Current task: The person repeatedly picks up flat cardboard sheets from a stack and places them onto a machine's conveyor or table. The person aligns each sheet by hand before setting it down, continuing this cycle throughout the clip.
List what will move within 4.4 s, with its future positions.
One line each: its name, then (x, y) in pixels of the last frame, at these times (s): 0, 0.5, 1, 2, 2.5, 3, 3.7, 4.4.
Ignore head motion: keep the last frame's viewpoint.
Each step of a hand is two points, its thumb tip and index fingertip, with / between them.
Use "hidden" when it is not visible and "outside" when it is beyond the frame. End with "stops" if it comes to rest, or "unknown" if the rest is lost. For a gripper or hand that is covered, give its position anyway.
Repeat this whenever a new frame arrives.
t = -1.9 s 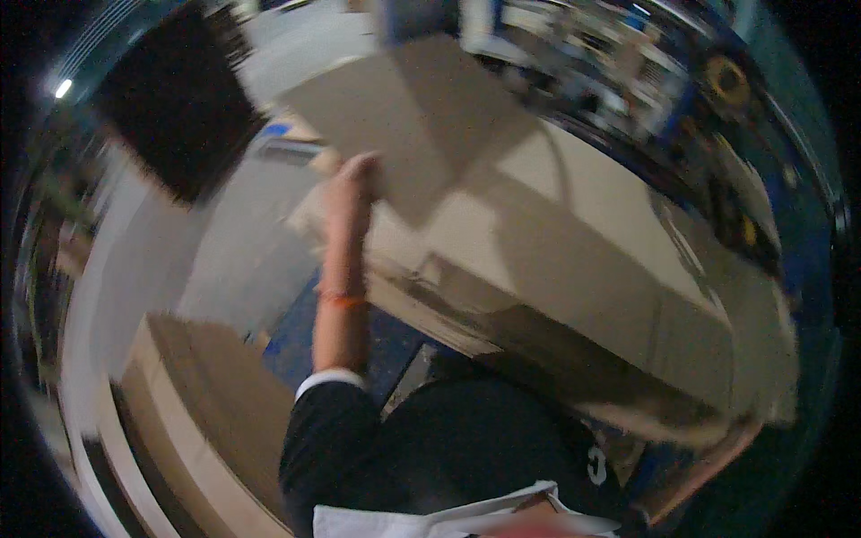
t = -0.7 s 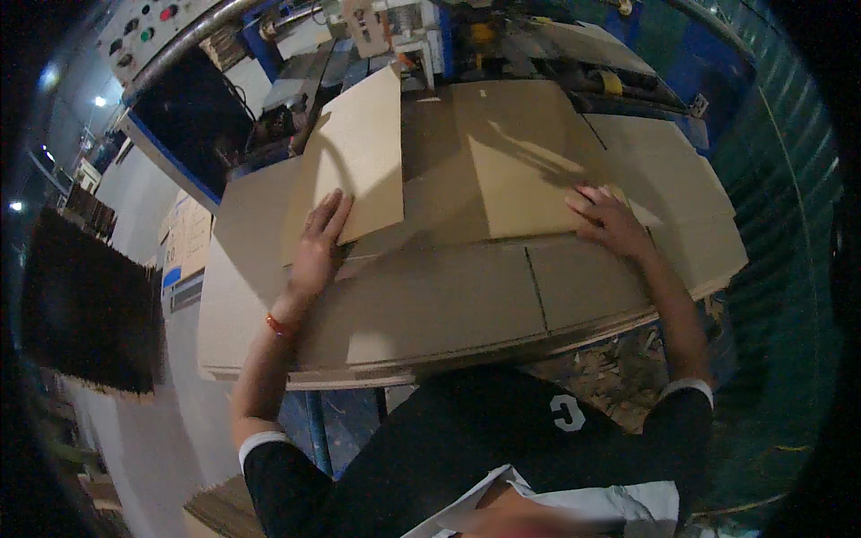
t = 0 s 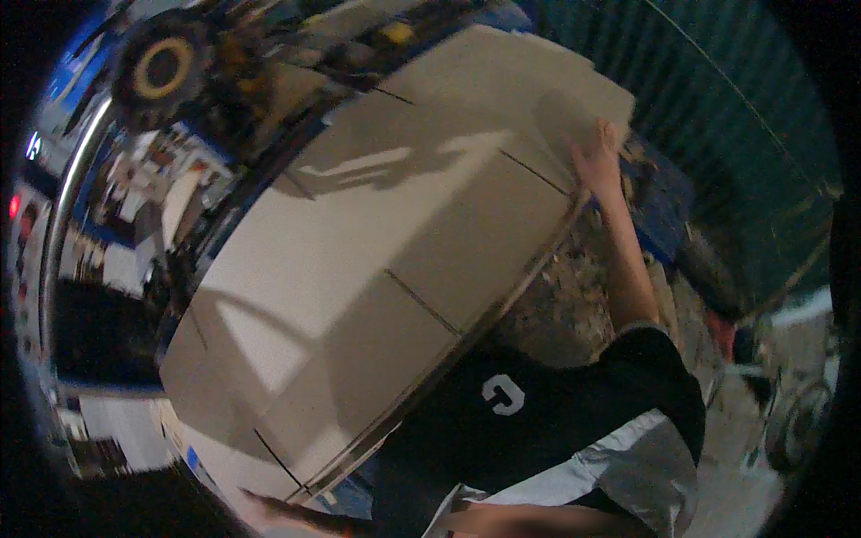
slotted brown cardboard sheet: (370, 249) (377, 259) (371, 291) (290, 227) (253, 159) hidden hidden hidden
slotted brown cardboard sheet: hidden hidden hidden (370, 325) (370, 325) (347, 278) (318, 343) (307, 249)
left hand: (233, 474)/(216, 484) (203, 531)/(191, 533) (232, 510)/(222, 506) (266, 350)/(240, 319) (224, 404)/(189, 400) (239, 485)/(235, 505) (279, 484)/(260, 472) (278, 392)/(248, 363)
right hand: (561, 134)/(582, 105) (587, 102)/(613, 91) (627, 153)/(633, 119) (431, 195)/(405, 168) (461, 161)/(456, 122) (601, 113)/(612, 104) (549, 277)/(535, 273) (457, 229)/(425, 199)

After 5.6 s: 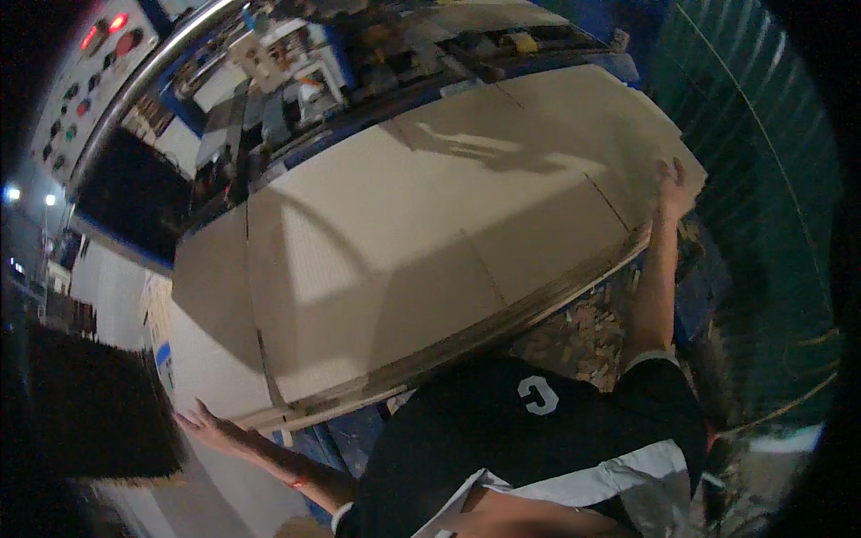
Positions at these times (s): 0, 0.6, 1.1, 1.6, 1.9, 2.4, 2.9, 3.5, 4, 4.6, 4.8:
slotted brown cardboard sheet: (417, 229) (375, 267) (392, 253) (379, 182) (383, 144) (384, 71) hidden hidden hidden hidden hidden
slotted brown cardboard sheet: hidden hidden (613, 153) (613, 153) (613, 153) (613, 153) (404, 242) (389, 272) (395, 253) (374, 190) (371, 186)
left hand: (194, 392)/(173, 403) (210, 389)/(201, 381) (328, 379)/(336, 348) (291, 285)/(274, 245) (298, 235)/(283, 205) (213, 358)/(188, 366) (211, 394)/(183, 404) (240, 408)/(224, 396) (340, 371)/(351, 338) (295, 299)/(284, 256) (300, 296)/(291, 254)
right hand: (653, 162)/(667, 158) (692, 223)/(701, 205) (551, 313)/(540, 296) (496, 237)/(475, 199) (481, 174)/(474, 147) (609, 166)/(622, 154) (677, 176)/(679, 172) (668, 236)/(675, 213) (574, 284)/(553, 263) (507, 247)/(484, 214) (515, 241)/(495, 213)

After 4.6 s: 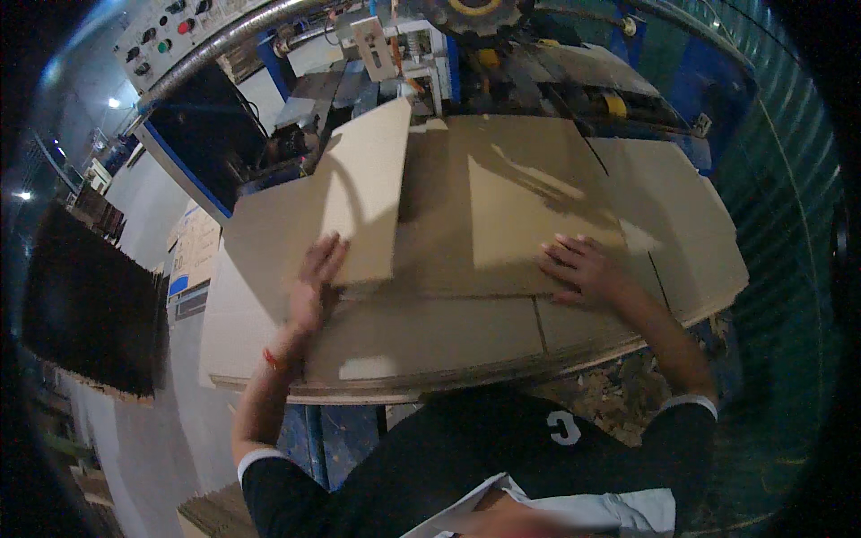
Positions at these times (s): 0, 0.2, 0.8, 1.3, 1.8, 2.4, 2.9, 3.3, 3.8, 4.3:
slotted brown cardboard sheet: (457, 208) (456, 204) (433, 143) hidden hidden hidden hidden hidden hidden hidden
slotted brown cardboard sheet: (464, 330) (464, 330) (464, 330) (432, 268) (445, 247) (471, 264) (466, 236) (459, 173) (470, 99) hidden
slotted brown cardboard sheet: hidden hidden hidden hidden hidden (684, 233) (684, 233) (684, 233) (547, 222) (521, 239)
left hand: (340, 284)/(346, 240) (347, 283)/(353, 240) (376, 204)/(353, 163) (260, 343)/(230, 357) (170, 339)/(151, 343) (316, 363)/(321, 337) (357, 325)/(375, 292) (375, 216)/(368, 181) (247, 324)/(217, 308) (227, 368)/(215, 368)
right hand: (555, 299)/(544, 261) (563, 295)/(554, 263) (556, 203)/(552, 174) (689, 286)/(711, 279) (707, 273)/(719, 277) (617, 363)/(615, 350) (593, 316)/(589, 274) (555, 212)/(558, 180) (744, 265)/(747, 274) (740, 303)/(733, 298)

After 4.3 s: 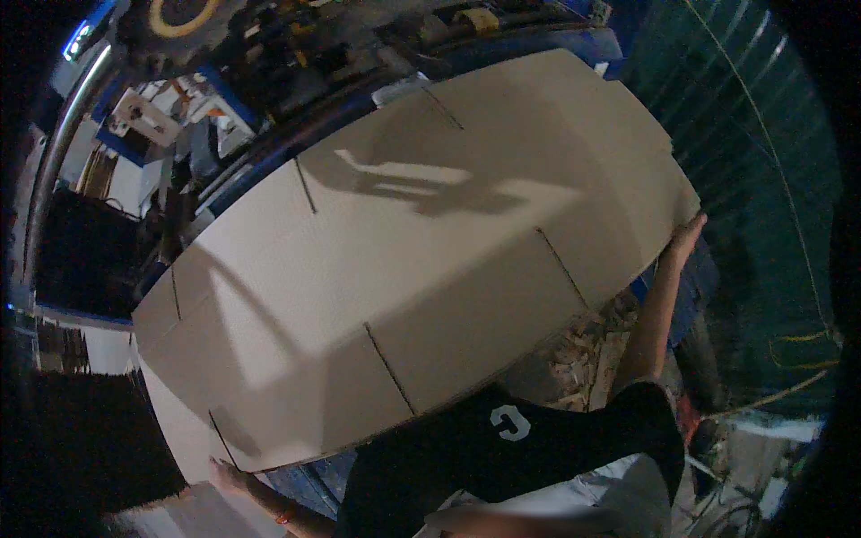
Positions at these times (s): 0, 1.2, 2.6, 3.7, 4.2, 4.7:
slotted brown cardboard sheet: (383, 269) (289, 413) (269, 121) hidden hidden hidden
slotted brown cardboard sheet: hidden (613, 228) (613, 228) (316, 357) (337, 315) (315, 235)
left hand: (215, 456)/(208, 459) (226, 467)/(211, 451) (193, 403)/(168, 407) (192, 449)/(187, 438) (283, 440)/(281, 416) (253, 358)/(229, 323)
right hand: (700, 217)/(690, 207) (579, 379)/(585, 365) (563, 207)/(587, 167) (714, 216)/(736, 183) (524, 367)/(506, 364) (466, 265)/(445, 211)

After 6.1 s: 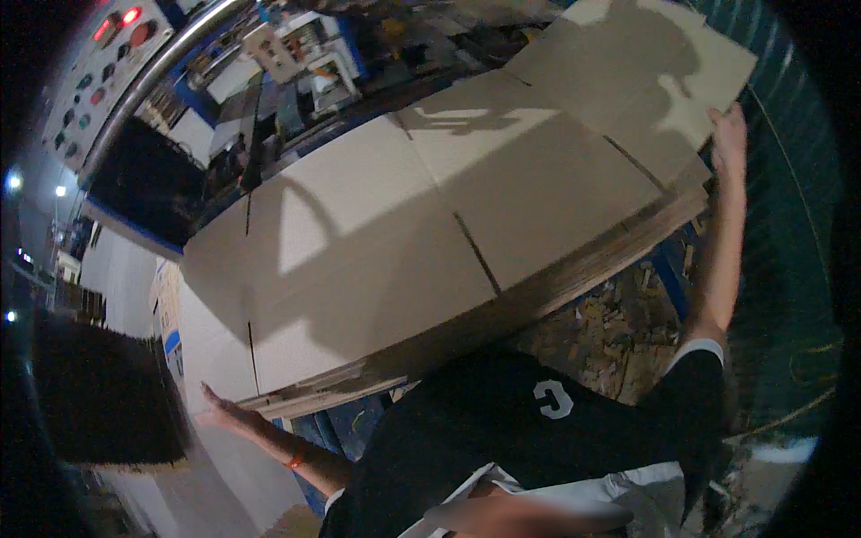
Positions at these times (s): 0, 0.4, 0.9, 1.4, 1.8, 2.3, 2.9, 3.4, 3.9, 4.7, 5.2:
slotted brown cardboard sheet: (417, 215) (385, 251) (402, 228) (381, 142) (365, 81) hidden hidden hidden hidden hidden hidden
slotted brown cardboard sheet: hidden (608, 142) (608, 142) (608, 142) (608, 142) (424, 217) (400, 252) (396, 220) (376, 133) hidden hidden
slotted brown cardboard sheet: hidden hidden hidden hidden hidden hidden hidden (626, 146) (626, 146) (400, 228) (346, 248)
left hand: (201, 386)/(199, 389) (236, 382)/(232, 374) (323, 358)/(323, 321) (311, 232)/(292, 195) (237, 326)/(204, 318) (199, 401)/(191, 405) (248, 394)/(235, 382) (322, 348)/(329, 311) (315, 221)/(301, 185) (214, 371)/(205, 386) (166, 386)/(166, 372)
right hand: (709, 105)/(716, 93) (619, 285)/(626, 263) (556, 291)/(535, 258) (484, 167)/(472, 130) (587, 163)/(607, 133) (673, 167)/(694, 166) (653, 254)/(653, 232) (562, 267)/(542, 232) (499, 159)/(494, 128) (662, 169)/(674, 166) (701, 151)/(698, 147)

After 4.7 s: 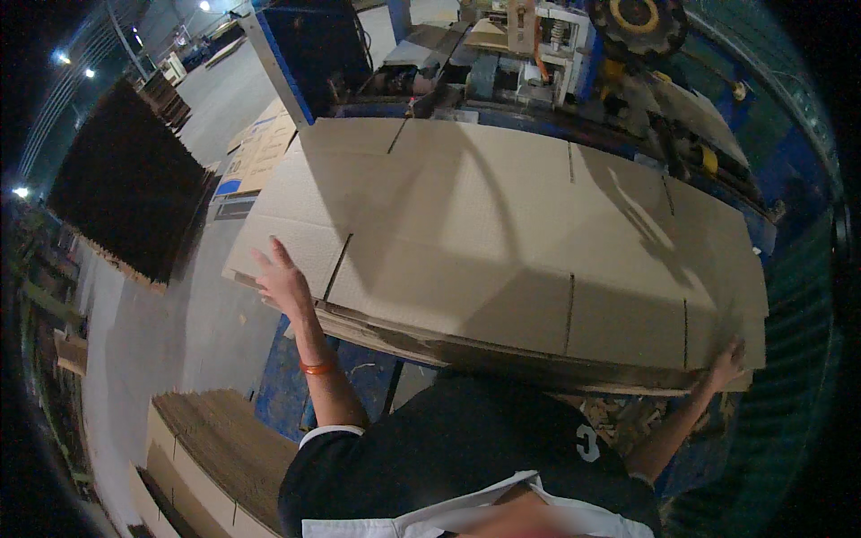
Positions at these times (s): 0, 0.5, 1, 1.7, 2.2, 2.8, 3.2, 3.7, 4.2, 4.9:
slotted brown cardboard sheet: (511, 235) (537, 233) (561, 269) (556, 235) (543, 240) (544, 245) (543, 237) (564, 209) (571, 128) hidden
slotted brown cardboard sheet: hidden hidden hidden (521, 359) (521, 359) (521, 359) (521, 359) (521, 359) (521, 359) (556, 254)
left hand: (275, 241)/(252, 247) (217, 221)/(225, 210) (246, 232)/(248, 215) (414, 301)/(447, 274) (374, 174)/(375, 183) (389, 166)/(381, 167) (433, 274)/(437, 214) (443, 264)/(436, 201) (448, 172)/(441, 128) (235, 266)/(231, 262)
right hand: (734, 336)/(743, 340) (771, 342)/(770, 337) (786, 350)/(795, 337) (600, 360)/(600, 324) (695, 242)/(696, 249) (687, 249)/(691, 253) (667, 341)/(690, 295) (651, 336)/(664, 283) (654, 242)/(669, 227) (778, 364)/(788, 358)

